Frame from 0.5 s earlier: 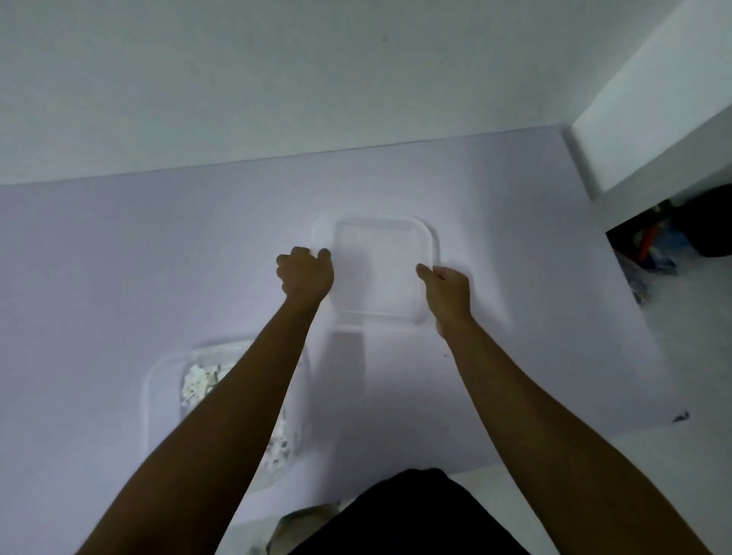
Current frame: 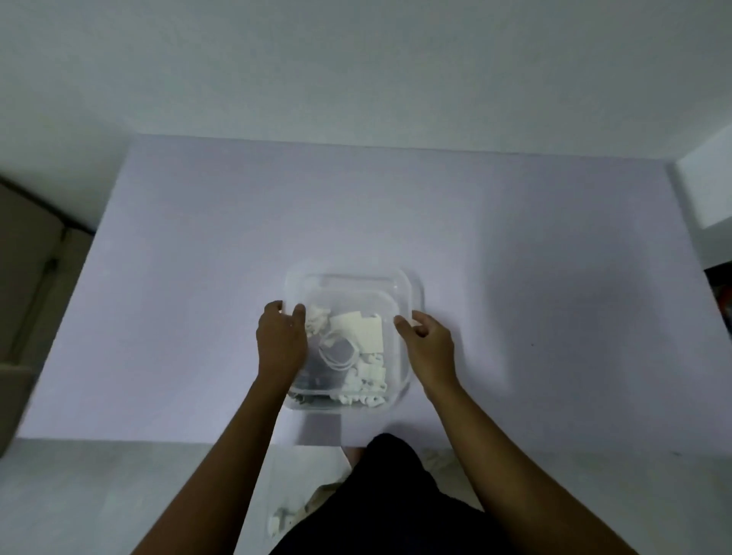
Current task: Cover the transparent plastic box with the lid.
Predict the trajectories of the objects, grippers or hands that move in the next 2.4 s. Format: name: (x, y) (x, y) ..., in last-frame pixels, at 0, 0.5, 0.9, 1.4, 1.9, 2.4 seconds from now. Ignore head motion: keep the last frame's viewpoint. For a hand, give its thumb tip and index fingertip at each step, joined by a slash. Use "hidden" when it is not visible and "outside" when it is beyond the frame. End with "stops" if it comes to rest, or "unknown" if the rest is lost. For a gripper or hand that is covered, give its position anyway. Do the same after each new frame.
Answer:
transparent plastic lid: (349, 330) (335, 351) (336, 350) (409, 306) (487, 242) (491, 226)
transparent plastic box with small parts and a cable: (344, 351) (344, 351) (337, 356) (407, 311) (481, 249) (485, 234)
left hand: (296, 309)/(285, 312) (285, 337)/(274, 336) (287, 334)/(273, 333) (370, 276)/(353, 291) (447, 223)/(432, 236) (457, 212)/(434, 215)
right hand: (398, 320)/(411, 314) (380, 335)/(389, 360) (379, 337)/(392, 361) (459, 291)/(464, 314) (534, 227)/(533, 251) (540, 212)/(538, 215)

